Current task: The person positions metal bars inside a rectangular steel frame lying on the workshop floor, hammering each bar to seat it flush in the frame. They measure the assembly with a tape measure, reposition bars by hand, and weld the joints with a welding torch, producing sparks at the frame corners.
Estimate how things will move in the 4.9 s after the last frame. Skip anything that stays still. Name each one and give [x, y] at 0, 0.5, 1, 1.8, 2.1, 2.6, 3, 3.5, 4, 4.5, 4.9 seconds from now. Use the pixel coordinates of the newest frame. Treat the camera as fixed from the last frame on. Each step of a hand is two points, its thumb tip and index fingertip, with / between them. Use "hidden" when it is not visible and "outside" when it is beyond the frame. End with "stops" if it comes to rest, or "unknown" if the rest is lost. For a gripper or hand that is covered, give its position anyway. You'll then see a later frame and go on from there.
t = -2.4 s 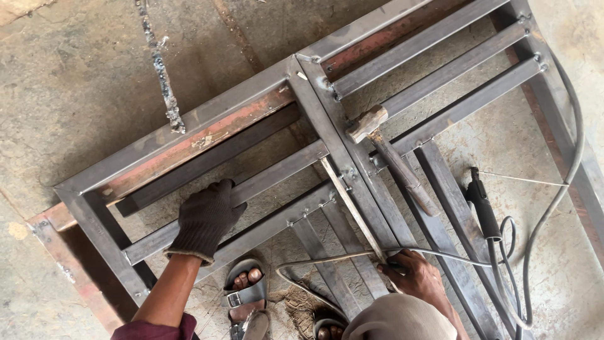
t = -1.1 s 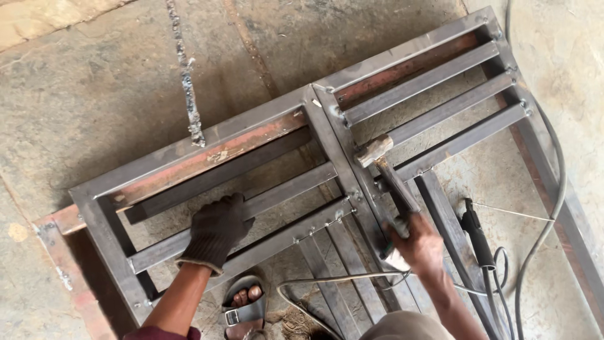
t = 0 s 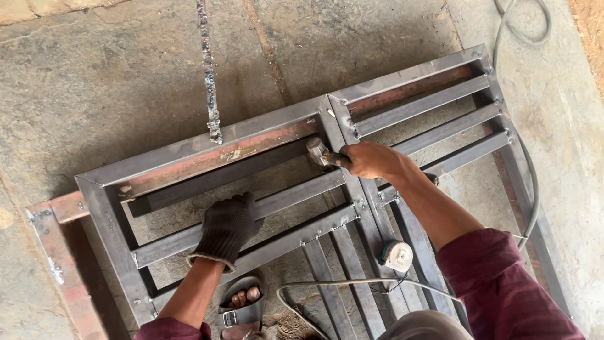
small sledge hammer: [363, 164] [362, 165] [359, 166] [376, 196] [376, 201] [376, 203] [374, 200] [383, 203] [374, 205] stops
right hand: [336, 162]/[347, 166] [335, 162]/[346, 166] [335, 164]/[342, 167] [373, 191]/[375, 194] [373, 198]/[378, 199] [368, 199]/[378, 194] [369, 198]/[379, 197] [380, 199]/[387, 203] [366, 200]/[377, 202] [368, 198]/[377, 198] [367, 199]/[377, 197]

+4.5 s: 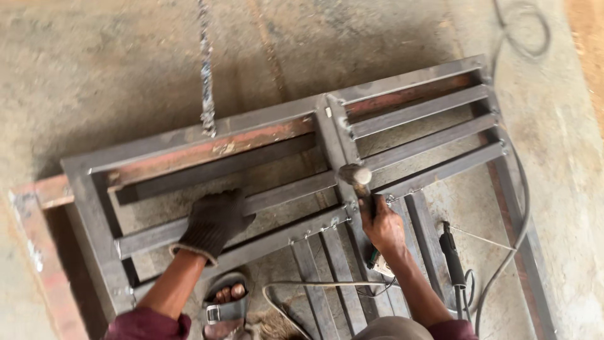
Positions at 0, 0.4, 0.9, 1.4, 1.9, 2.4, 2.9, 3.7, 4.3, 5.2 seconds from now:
small sledge hammer: [367, 206] [367, 208] [364, 204] [368, 206] [382, 200] [387, 208] [390, 207] [384, 204] [366, 210] [389, 196]
right hand: [360, 201]/[370, 201] [359, 202]/[369, 200] [357, 203]/[368, 201] [359, 200]/[371, 198] [369, 198]/[384, 193] [355, 195]/[368, 178] [317, 203]/[329, 174] [367, 188]/[378, 181] [356, 199]/[361, 188] [366, 179]/[381, 163]

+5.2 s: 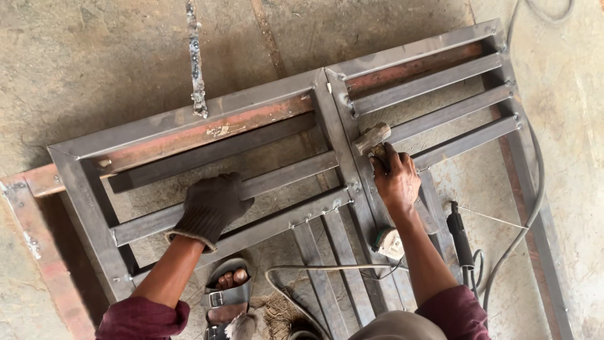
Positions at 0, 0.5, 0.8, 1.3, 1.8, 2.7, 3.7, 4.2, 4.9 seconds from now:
white and green tape measure: [390, 244] [390, 244] [390, 244] [390, 244] [387, 250] [352, 203] [372, 249] [364, 249] [359, 248]
right hand: [371, 159]/[386, 140] [332, 163]/[387, 114] [333, 164]/[389, 108] [362, 183]/[390, 154] [379, 244]/[393, 236] [341, 197]/[343, 192] [361, 248]/[362, 238] [351, 246]/[353, 237] [347, 247]/[348, 238]

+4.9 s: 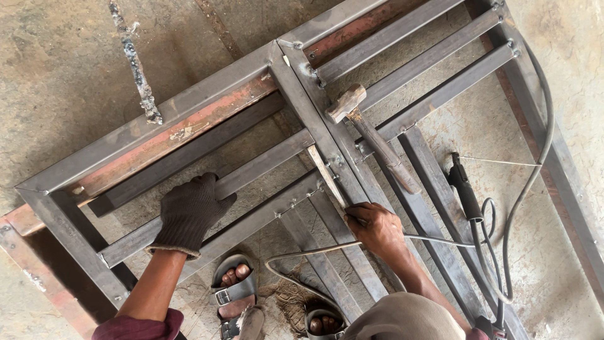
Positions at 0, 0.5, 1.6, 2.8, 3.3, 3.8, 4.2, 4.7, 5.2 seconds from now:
white and green tape measure: [359, 219] [374, 204] [394, 188] stops
black welding electrode holder: [464, 188] [464, 188] hidden [384, 230] [381, 232] [379, 231] [381, 223] [402, 207] [410, 200]
grey square steel bar: [208, 197] [208, 195] [221, 181] [208, 196] [207, 194] [207, 192] [214, 185] [226, 173] [240, 161]
left hand: [236, 197]/[214, 185] [235, 196]/[213, 184] [235, 188]/[218, 174] [238, 190]/[214, 181] [238, 193]/[219, 180] [233, 187]/[215, 178] [245, 185]/[223, 175] [254, 175]/[233, 166] [266, 165]/[245, 153]
right hand: [347, 219]/[347, 210] [365, 195]/[376, 188] [410, 176]/[427, 169] [382, 242]/[382, 217] [378, 244]/[381, 218] [376, 241]/[378, 214] [380, 234]/[383, 210] [400, 219]/[404, 199] [407, 213]/[407, 194]

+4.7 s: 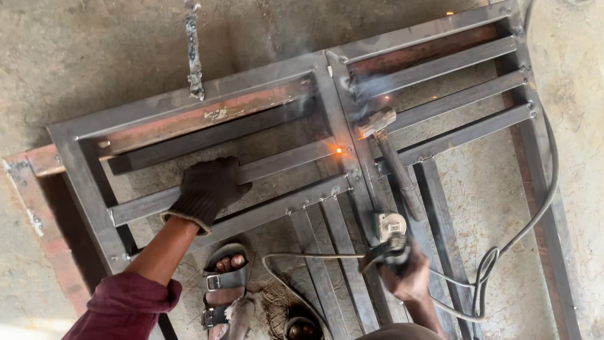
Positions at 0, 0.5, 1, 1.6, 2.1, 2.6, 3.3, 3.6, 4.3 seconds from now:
small sledge hammer: [395, 163] [395, 163] [395, 163] [395, 163] [395, 163] [389, 121] [375, 38] [371, 62] [359, 80]
black welding electrode holder: [390, 253] [399, 248] [405, 236] [516, 189] hidden hidden hidden hidden hidden
grey square steel bar: [224, 180] [241, 171] [259, 162] [286, 148] [354, 108] [354, 108] [384, 88] [389, 86] [395, 98]
left hand: [251, 187]/[232, 174] [265, 180]/[247, 163] [282, 170]/[260, 155] [303, 159]/[287, 144] [314, 144]/[290, 118] [357, 149]/[308, 101] [360, 89]/[352, 87] [376, 84]/[368, 81] [369, 79]/[368, 80]
right hand: [385, 263]/[393, 244] [393, 259]/[397, 240] [400, 244]/[405, 221] [495, 199]/[521, 198] [474, 151]/[494, 143] unknown

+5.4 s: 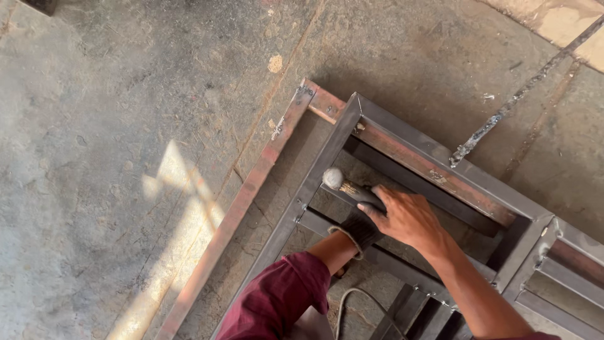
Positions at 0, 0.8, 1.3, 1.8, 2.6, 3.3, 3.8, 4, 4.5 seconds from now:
small sledge hammer: [375, 202] [390, 192] [429, 168] [426, 155] [394, 158] [355, 192] [347, 189] [347, 187] [368, 184]
grey square steel bar: [408, 229] [405, 228] [405, 228] [400, 222] [394, 216] [393, 222] stops
left hand: [392, 190]/[397, 194] [401, 200]/[400, 199] [383, 207]/[381, 206] [383, 216]/[385, 197] [378, 203]/[379, 191] [303, 167]/[304, 163] [302, 167]/[307, 160] [305, 167]/[308, 158] [308, 168]/[310, 159]
right hand: [364, 207]/[379, 198] [383, 188]/[402, 172] [409, 169]/[428, 155] [407, 153]/[420, 142] [385, 163]/[400, 150] [354, 190]/[361, 197] [338, 191]/[357, 194] [339, 190]/[357, 194] [369, 179]/[375, 188]

